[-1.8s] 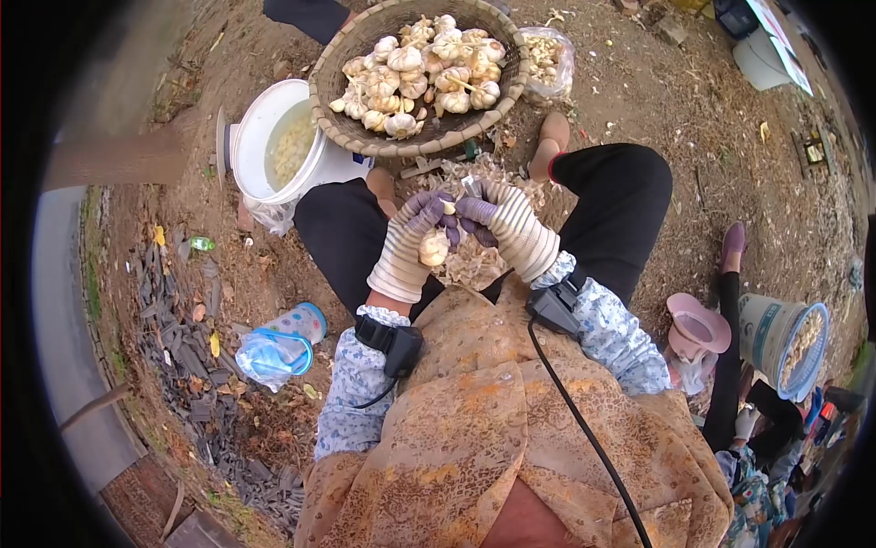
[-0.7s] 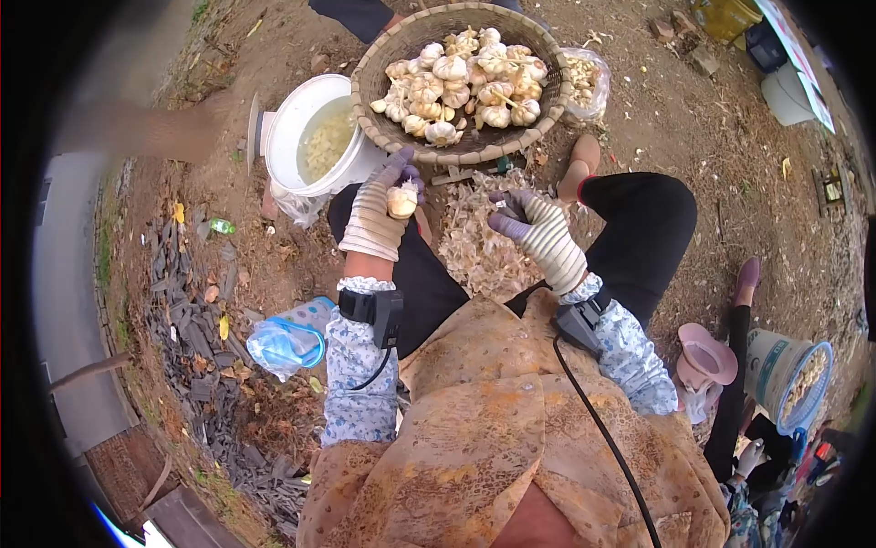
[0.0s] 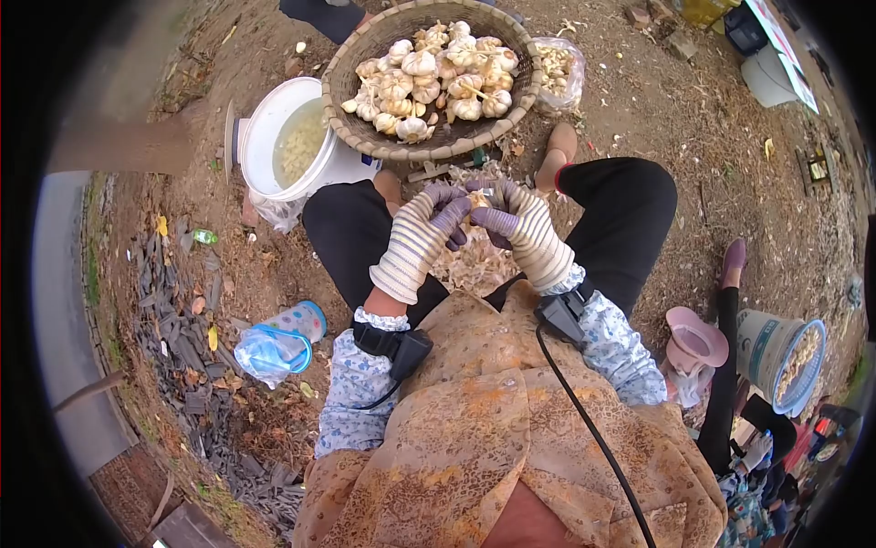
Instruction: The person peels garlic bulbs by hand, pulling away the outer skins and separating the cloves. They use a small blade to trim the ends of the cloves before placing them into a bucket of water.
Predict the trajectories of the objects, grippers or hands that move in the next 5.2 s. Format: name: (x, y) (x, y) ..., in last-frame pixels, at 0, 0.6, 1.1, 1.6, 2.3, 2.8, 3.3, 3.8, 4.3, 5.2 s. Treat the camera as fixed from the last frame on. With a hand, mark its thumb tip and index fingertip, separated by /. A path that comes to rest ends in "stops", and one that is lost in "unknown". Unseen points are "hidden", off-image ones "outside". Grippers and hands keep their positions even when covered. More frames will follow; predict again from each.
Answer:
partial garlic bulb: (476, 203) (474, 210) (432, 234) (439, 245) (435, 253) (430, 251) (437, 252) (443, 252) (450, 253) (430, 249)
small metal blade: (498, 185) (505, 190) (470, 199) hidden hidden hidden hidden (464, 205) (484, 196) (510, 186)
garlic clove: hidden hidden (438, 201) (452, 217) (453, 221) (450, 222) (448, 223) (446, 219) (463, 212) (438, 208)
left hand: (465, 200)/(467, 200) (435, 191)/(449, 195) (425, 190)/(442, 195) (447, 206)/(454, 210) (449, 206)/(467, 208) (442, 206)/(465, 216) (449, 234)/(452, 208) (458, 234)/(460, 208) (462, 220)/(468, 201) (436, 208)/(443, 198)
right hand: (479, 212)/(476, 199) (489, 207)/(471, 196) (469, 205)/(462, 200) (457, 228)/(459, 226) (462, 232)/(460, 232) (467, 230)/(460, 242) (457, 233)/(464, 227) (466, 214)/(462, 226) (481, 210)/(479, 212) (500, 204)/(496, 209)

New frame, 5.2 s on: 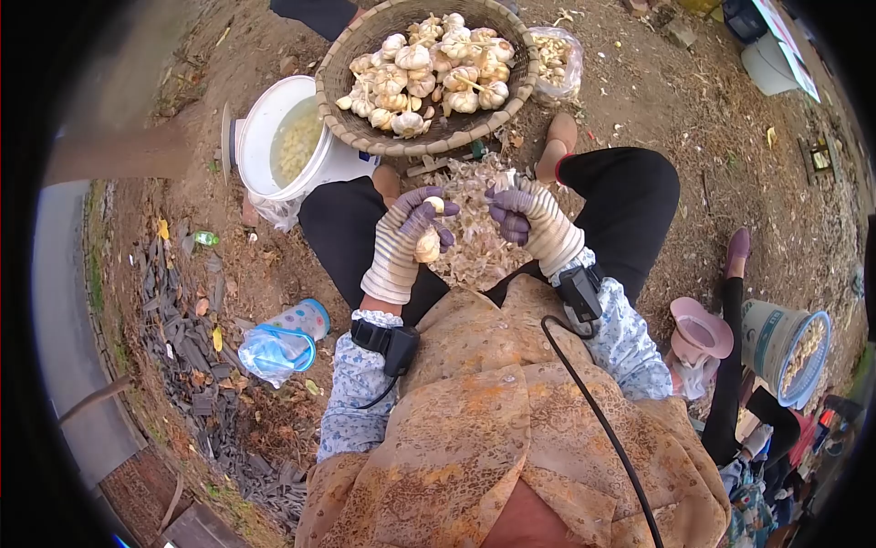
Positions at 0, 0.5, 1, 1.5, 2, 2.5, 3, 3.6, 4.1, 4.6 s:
partial garlic bulb: (427, 247) (421, 240) (445, 250) (403, 230) (435, 210) (472, 195) (488, 191) (437, 232) (433, 243) (432, 250)
small metal blade: (508, 179) (486, 185) (477, 196) (483, 201) (490, 191) (496, 181) (511, 174) hidden hidden hidden
garlic clove: (434, 204) (435, 199) (462, 212) (410, 187) hidden hidden hidden hidden hidden hidden
garlic clove: hidden hidden hidden hidden hidden hidden (427, 185) (447, 202) (447, 216) (454, 217)
left hand: (432, 205)/(439, 194) (427, 199)/(436, 192) (455, 212)/(462, 206) (394, 180)/(418, 189) (424, 180)/(434, 165) (471, 208)/(465, 187) (416, 184)/(436, 180) (437, 192)/(451, 194) (441, 201)/(451, 212) (449, 211)/(460, 203)
right hand: (497, 199)/(494, 203) (480, 197)/(481, 203) (474, 216)/(474, 221) (478, 223)/(477, 228) (437, 228)/(439, 193) (483, 192)/(485, 197) (502, 182)/(484, 177) (455, 214)/(453, 210) (458, 228)/(457, 234) (459, 228)/(457, 242)

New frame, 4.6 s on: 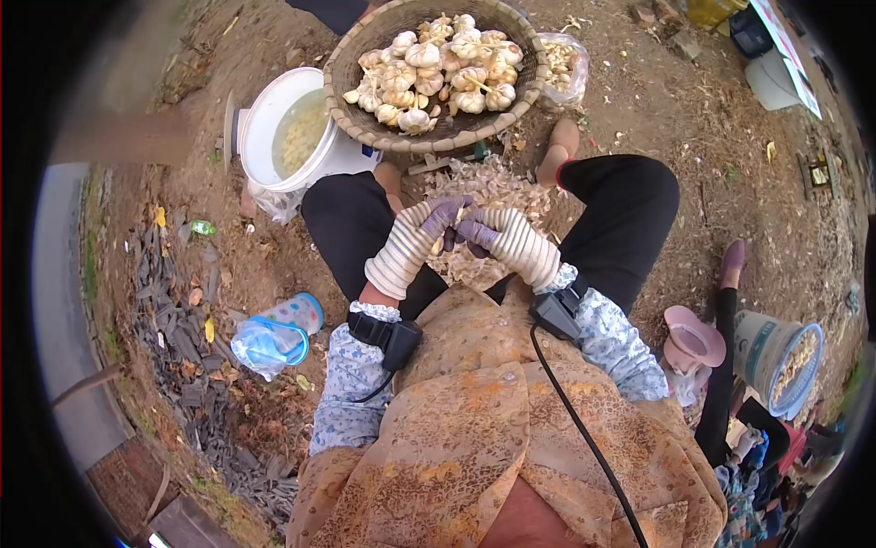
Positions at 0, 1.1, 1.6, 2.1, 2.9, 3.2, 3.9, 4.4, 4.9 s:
partial garlic bulb: (437, 245) hidden hidden (444, 235) (348, 187) (460, 198) (482, 207) (492, 198) (448, 231)
small metal blade: hidden hidden (482, 192) (495, 185) (489, 182) (482, 187) (501, 191) (514, 179) (511, 180)
garlic clove: hidden hidden hidden hidden hidden hidden hidden (470, 201) (446, 188)
left hand: (456, 207)/(466, 200) (452, 221)/(458, 205) (454, 218)/(456, 200) (452, 197)/(469, 196) (337, 151)/(350, 147) (442, 165)/(461, 158) (484, 227)/(480, 192) (472, 215)/(477, 189) (438, 189)/(450, 190)
right hand: (464, 225)/(461, 239) (464, 224)/(467, 226) (479, 199)/(476, 212) (484, 199)/(479, 208) (479, 204)/(485, 198) (461, 207)/(462, 189) (492, 207)/(483, 211) (507, 186)/(494, 201) (451, 248)/(451, 225)

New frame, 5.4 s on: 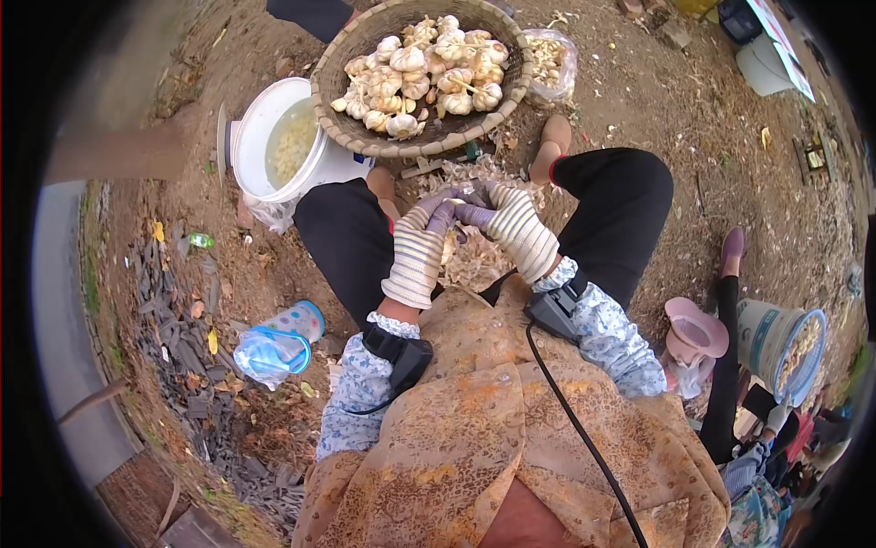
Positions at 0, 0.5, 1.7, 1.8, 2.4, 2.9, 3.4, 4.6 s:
partial garlic bulb: (434, 238) (430, 242) (419, 235) (423, 235) (416, 238) (417, 245) (419, 252) (408, 252)
small metal blade: (494, 183) (490, 184) (509, 107) (480, 154) hidden hidden hidden (454, 212)
garlic clove: (456, 201) hidden (431, 197) (436, 196) (426, 195) (432, 208) (435, 214) hidden
left hand: (449, 206)/(453, 195) (438, 196)/(441, 188) (420, 189)/(430, 186) (424, 188)/(434, 186) (415, 190)/(425, 185) (419, 197)/(431, 194) (420, 206)/(440, 206) (424, 207)/(428, 208)
right hand: (460, 208)/(461, 199) (476, 195)/(479, 205) (496, 117)/(502, 108) (462, 176)/(466, 168) (444, 208)/(445, 208) (442, 223)/(434, 203) (449, 224)/(442, 219) (452, 221)/(452, 232)

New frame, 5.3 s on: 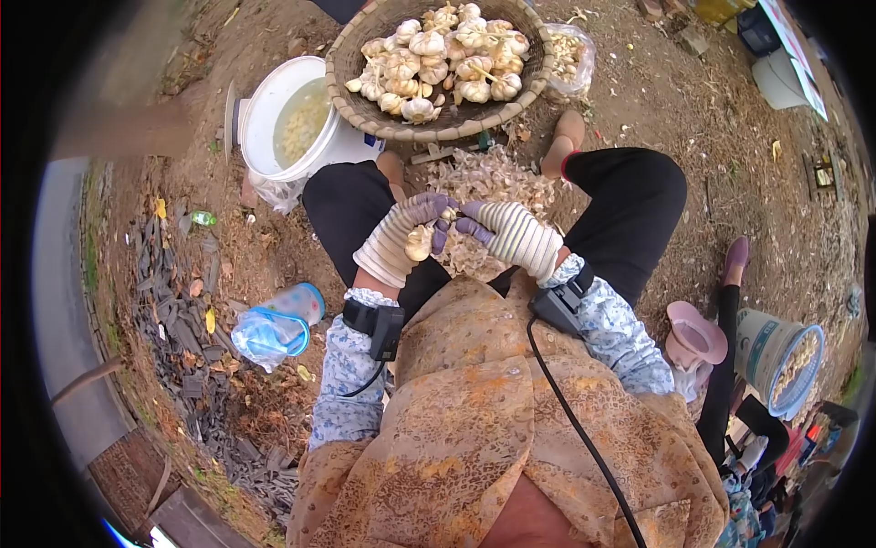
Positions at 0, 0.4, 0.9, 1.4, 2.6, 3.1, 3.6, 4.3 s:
partial garlic bulb: (419, 244) (428, 247) (420, 238) hidden (438, 228) (432, 233) (444, 236) (438, 188)
small metal blade: hidden hidden (482, 194) (483, 186) (492, 179) (491, 176) (485, 183) hidden
garlic clove: (449, 214) (447, 211) (437, 197) hidden (452, 190) (454, 193) (465, 202) hidden
left hand: (437, 204)/(448, 206) (441, 196)/(453, 205) (428, 189)/(440, 190) (459, 198)/(463, 191) (444, 178)/(461, 190) (443, 184)/(453, 187) (459, 190)/(469, 192) (431, 151)/(434, 138)
right hand: (459, 228)/(456, 215) (461, 223)/(451, 216) (477, 207)/(479, 222) (474, 203)/(468, 209) (481, 197)/(482, 202) (480, 192)/(488, 200) (477, 195)/(481, 199) (439, 205)/(439, 176)

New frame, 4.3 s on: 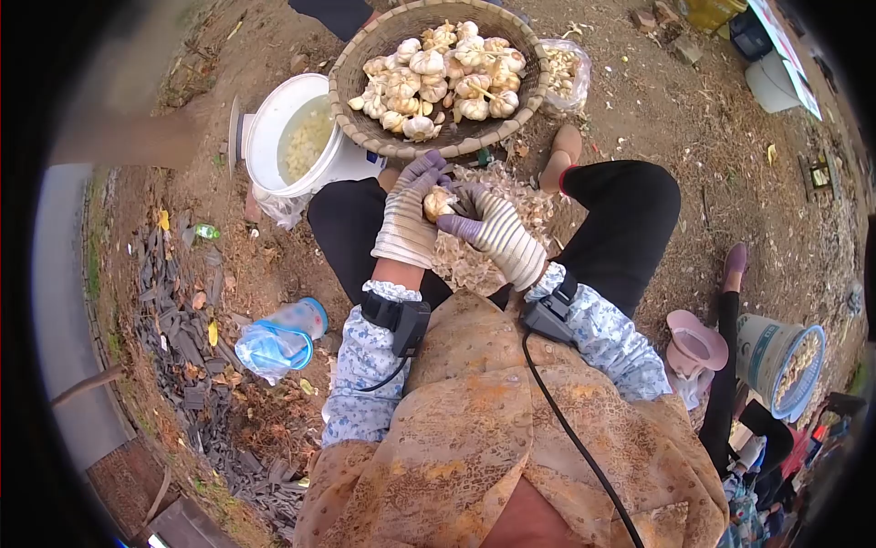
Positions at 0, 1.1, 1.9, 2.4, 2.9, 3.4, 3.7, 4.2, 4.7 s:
partial garlic bulb: (439, 204) (480, 202) (461, 237) (464, 239) (458, 234) (432, 231) (483, 137) (476, 231) (454, 235)
small metal blade: hidden (501, 184) (504, 183) (506, 183) (494, 191) (531, 179) (548, 178) (526, 179) hidden
garlic clove: hidden hidden (472, 183) (480, 206) (473, 203) (484, 195) (491, 191) (502, 184) (474, 195)
left hand: (433, 169)/(435, 156) (475, 214)/(468, 190) (460, 187)/(468, 172) (471, 196)/(480, 190) (465, 191)/(474, 189) (440, 186)/(444, 184) (490, 90)/(486, 73) (496, 191)/(498, 181) (466, 196)/(472, 188)
right hand: (441, 221)/(440, 193) (490, 196)/(480, 201) (477, 193)/(476, 193) (492, 192)/(482, 198) (482, 202)/(474, 188) (512, 189)/(511, 194) (526, 182)/(524, 189) (507, 195)/(506, 189) (480, 208)/(487, 208)

